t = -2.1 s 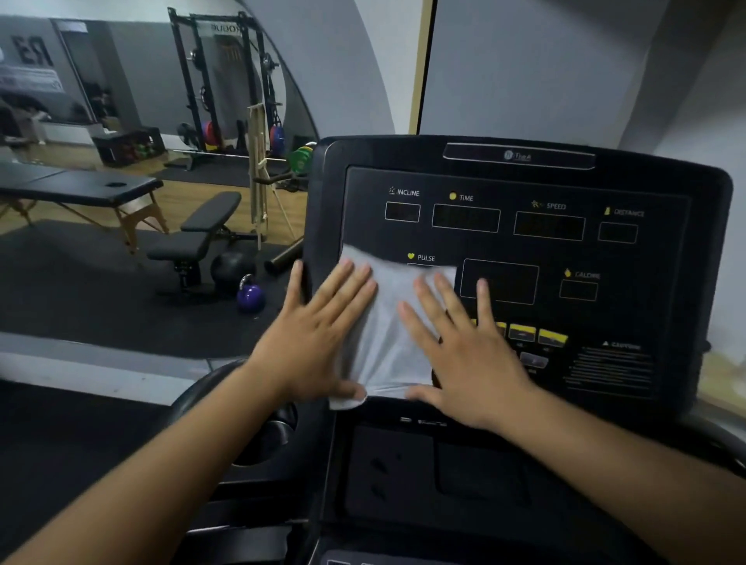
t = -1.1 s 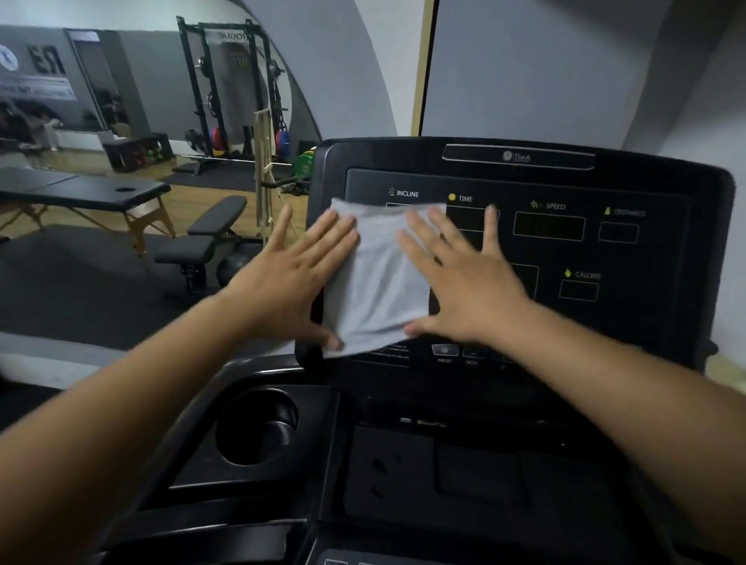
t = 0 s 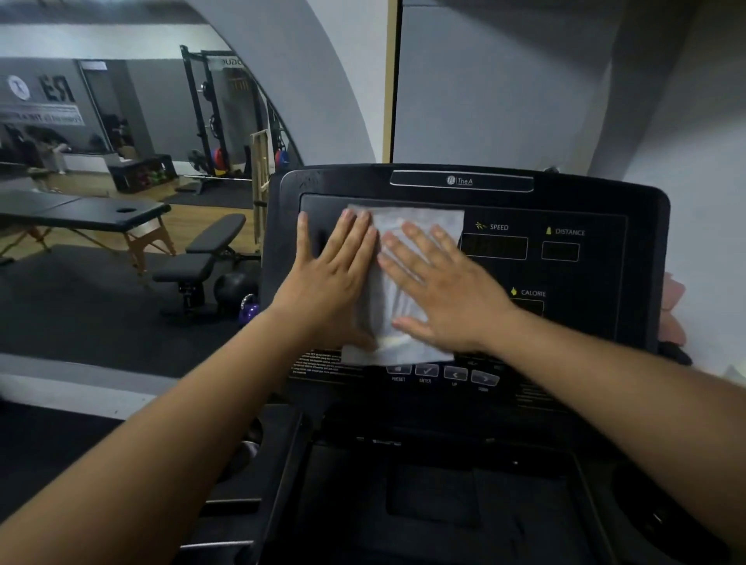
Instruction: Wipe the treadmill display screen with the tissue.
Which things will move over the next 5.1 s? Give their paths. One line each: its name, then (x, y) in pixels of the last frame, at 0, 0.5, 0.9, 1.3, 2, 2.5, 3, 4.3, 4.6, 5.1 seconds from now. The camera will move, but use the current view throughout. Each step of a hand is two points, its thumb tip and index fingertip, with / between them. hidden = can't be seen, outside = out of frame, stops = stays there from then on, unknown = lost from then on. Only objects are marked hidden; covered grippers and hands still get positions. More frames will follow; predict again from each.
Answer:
white tissue: (401, 285) (410, 256) (429, 317) (467, 228) (504, 281) (533, 361) (606, 252) (595, 348) (590, 390) (593, 403)
left hand: (387, 338)/(367, 218) (414, 288)/(412, 185) (430, 351)/(411, 291) (465, 262)/(446, 190) (511, 339)/(482, 242) (552, 417)/(511, 332) (631, 333)/(615, 220) (601, 389)/(588, 304) (579, 429)/(585, 349) (582, 444)/(579, 356)
right hand: (391, 316)/(384, 250) (385, 272)/(382, 207) (410, 344)/(405, 279) (443, 250)/(448, 184) (488, 307)/(490, 240) (520, 394)/(513, 331) (583, 283)/(592, 211) (578, 374)/(572, 310) (581, 411)/(572, 349) (586, 432)/(577, 370)

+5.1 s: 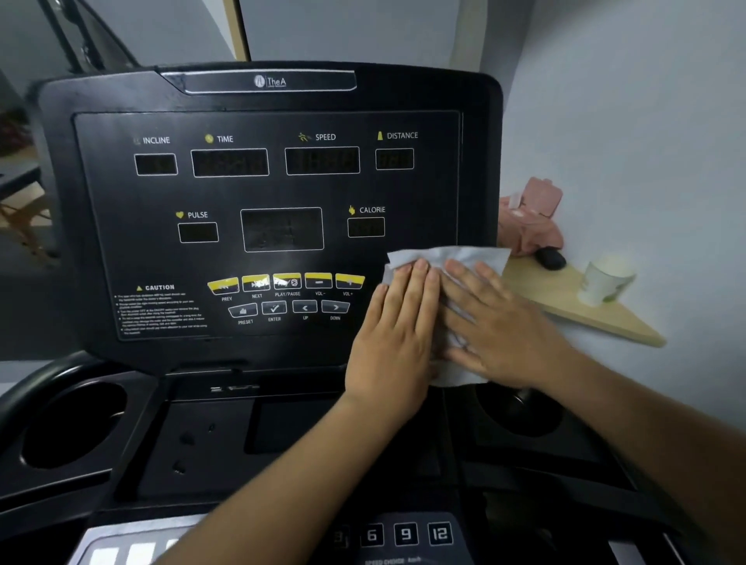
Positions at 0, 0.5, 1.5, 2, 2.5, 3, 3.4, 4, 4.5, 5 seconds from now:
white tissue: (443, 315) (453, 282) (331, 146) (117, 197) (203, 300) (415, 289) (446, 289) (284, 254) (101, 272) (252, 164)
left hand: (437, 354)/(424, 271) (445, 314)/(436, 249) (327, 184)/(297, 97) (128, 242)/(75, 159) (202, 342)/(174, 271) (405, 342)/(390, 251) (440, 336)/(427, 244) (289, 311)/(245, 210) (125, 324)/(62, 225) (263, 216)/(226, 97)
right hand: (442, 342)/(429, 285) (465, 311)/(478, 255) (341, 184)/(365, 113) (149, 240)/(146, 162) (242, 344)/(245, 278) (441, 334)/(455, 274) (458, 305)/(471, 244) (291, 266)/(310, 196) (110, 288)/(117, 212) (254, 194)/(283, 126)

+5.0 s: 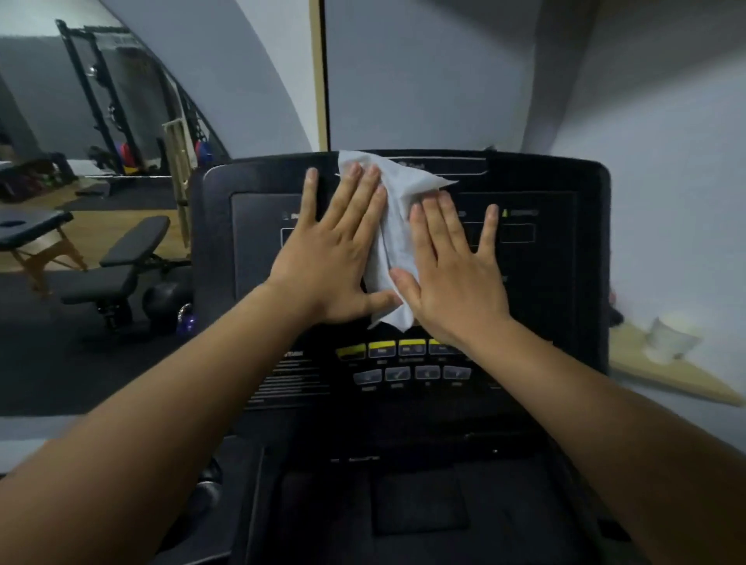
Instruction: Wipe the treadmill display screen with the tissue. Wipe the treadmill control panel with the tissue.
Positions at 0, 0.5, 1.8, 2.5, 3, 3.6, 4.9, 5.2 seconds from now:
white tissue: (394, 237) (558, 246) (394, 449) (329, 545) (322, 532) (322, 545) (322, 531) (325, 564)
left hand: (408, 286)/(377, 179) (569, 290)/(558, 192) (354, 441)/(350, 419) outside/(325, 512) outside/(316, 509) outside/(317, 536) outside/(320, 535) outside
right hand: (392, 264)/(419, 203) (561, 269)/(575, 214) (440, 402)/(428, 401) outside/(319, 523) outside/(307, 522) outside outside/(316, 534) outside

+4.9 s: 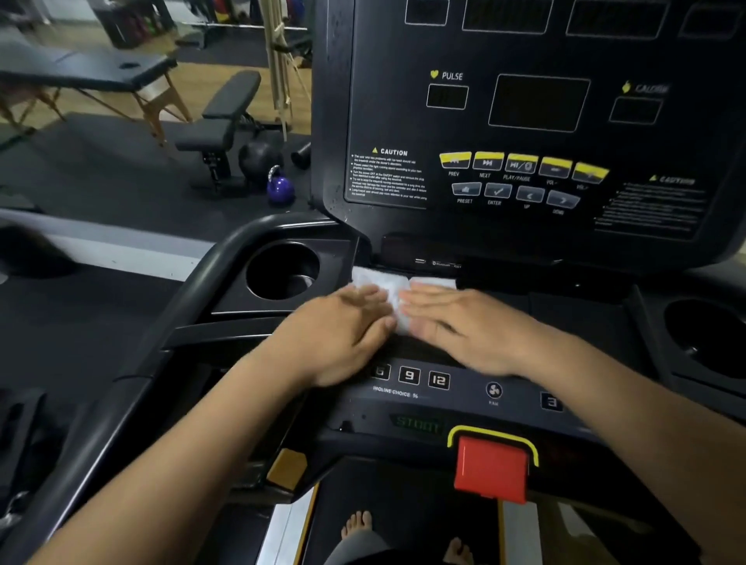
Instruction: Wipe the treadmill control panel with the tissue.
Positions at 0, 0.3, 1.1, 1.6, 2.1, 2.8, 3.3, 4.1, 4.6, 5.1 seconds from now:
white tissue: (402, 299) (404, 316) (418, 312) (423, 291) (456, 322) (524, 335) (566, 342) (477, 328) (468, 323) (456, 323)
left hand: (394, 321)/(397, 309) (386, 335)/(389, 329) (425, 343)/(421, 332) (434, 312)/(429, 308) (448, 338)/(442, 334) (547, 373)/(519, 356) (588, 360)/(543, 364) (473, 325)/(459, 332) (457, 341)/(440, 350) (449, 340)/(446, 334)
right hand: (408, 327)/(394, 307) (422, 346)/(399, 327) (419, 345)/(406, 329) (418, 311)/(414, 296) (480, 360)/(459, 341) (534, 364)/(506, 347) (579, 371)/(545, 352) (486, 355)/(467, 343) (476, 348)/(463, 337) (465, 349)/(454, 338)

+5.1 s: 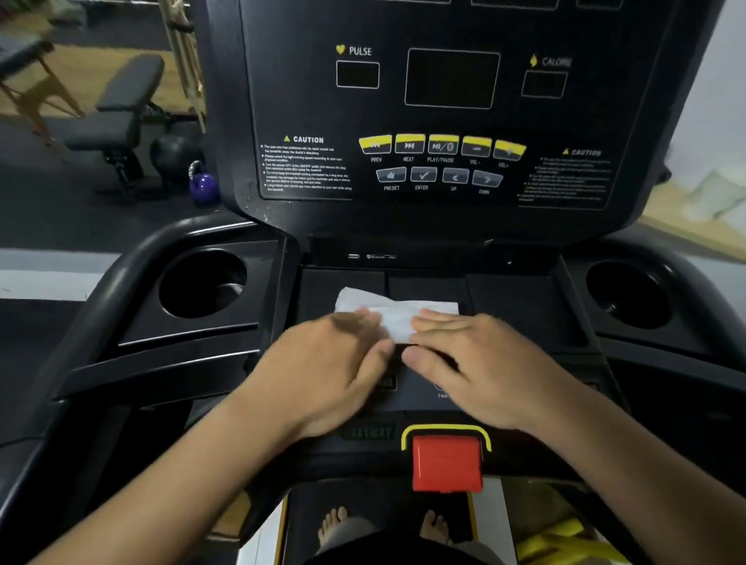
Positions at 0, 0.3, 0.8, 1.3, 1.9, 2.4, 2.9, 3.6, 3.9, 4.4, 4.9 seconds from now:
white tissue: (396, 318) (493, 318) (504, 282) (524, 279) (529, 305) (533, 314) (529, 314) (534, 306) (527, 295) (523, 298) (528, 312)
left hand: (389, 339)/(389, 329) (513, 351)/(483, 322) (523, 323)/(512, 284) (538, 309)/(519, 288) (542, 332)/(517, 319) (551, 346)/(513, 336) (539, 355)/(518, 314) (543, 351)/(529, 303) (538, 336)/(512, 294) (536, 329)/(514, 303) (542, 359)/(513, 328)
right hand: (407, 347)/(397, 333) (515, 336)/(491, 330) (508, 293)/(490, 295) (538, 284)/(516, 291) (556, 322)/(527, 335) (573, 338)/(519, 321) (582, 351)/(523, 315) (534, 344)/(506, 291) (547, 333)/(513, 295) (534, 345)/(506, 297) (541, 367)/(512, 312)

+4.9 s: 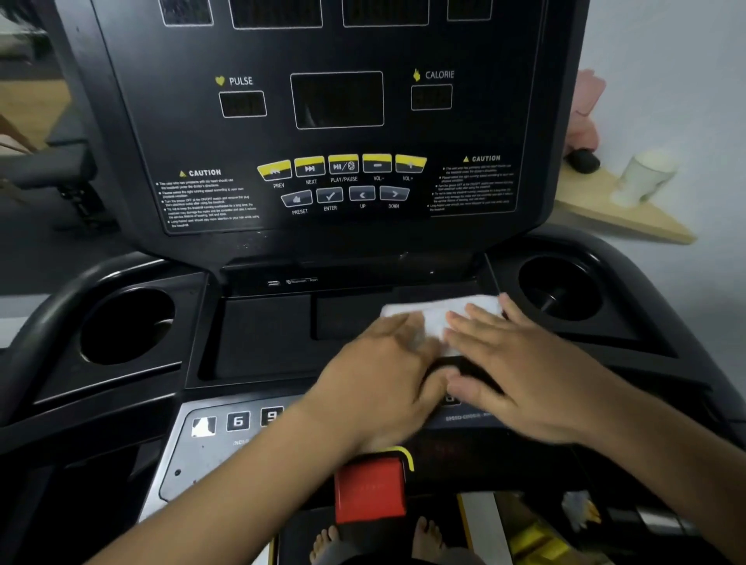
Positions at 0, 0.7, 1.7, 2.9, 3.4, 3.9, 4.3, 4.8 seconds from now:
white tissue: (443, 323) (441, 293) (444, 331) (405, 326) (333, 304) (411, 336) (279, 341) (231, 347)
left hand: (452, 372)/(438, 338) (449, 313)/(438, 296) (444, 360)/(428, 344) (399, 353)/(392, 340) (338, 339)/(347, 319) (406, 356)/(418, 356) (275, 383)/(287, 370) (232, 371)/(237, 376)
right hand: (448, 381)/(435, 322) (455, 314)/(437, 295) (465, 365)/(438, 327) (402, 359)/(388, 340) (335, 346)/(341, 304) (408, 358)/(397, 360) (265, 386)/(290, 357) (217, 383)/(240, 358)

